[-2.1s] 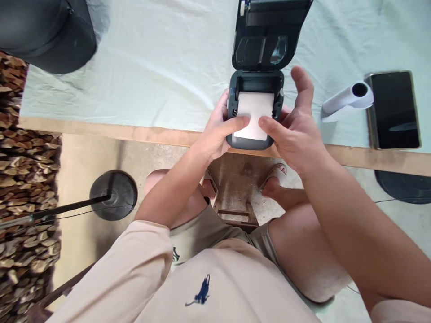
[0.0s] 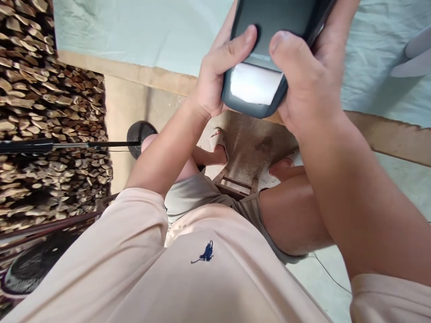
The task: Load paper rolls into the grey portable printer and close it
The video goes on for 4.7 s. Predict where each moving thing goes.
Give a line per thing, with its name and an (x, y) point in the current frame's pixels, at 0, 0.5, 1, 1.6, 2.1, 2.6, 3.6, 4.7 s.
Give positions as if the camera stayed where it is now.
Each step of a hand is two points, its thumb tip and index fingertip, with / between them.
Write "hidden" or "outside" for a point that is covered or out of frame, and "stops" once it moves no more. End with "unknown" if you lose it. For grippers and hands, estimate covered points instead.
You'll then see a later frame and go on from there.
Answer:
grey portable printer: (271, 49) (268, 58) (257, 47) (271, 30) (269, 26) (268, 31) (256, 16) (259, 21)
white paper roll: (255, 84) (260, 88) (270, 83) (268, 87) (254, 92) (278, 59) outside (336, 33)
left hand: (245, 22)/outside (238, 29)/outside unknown

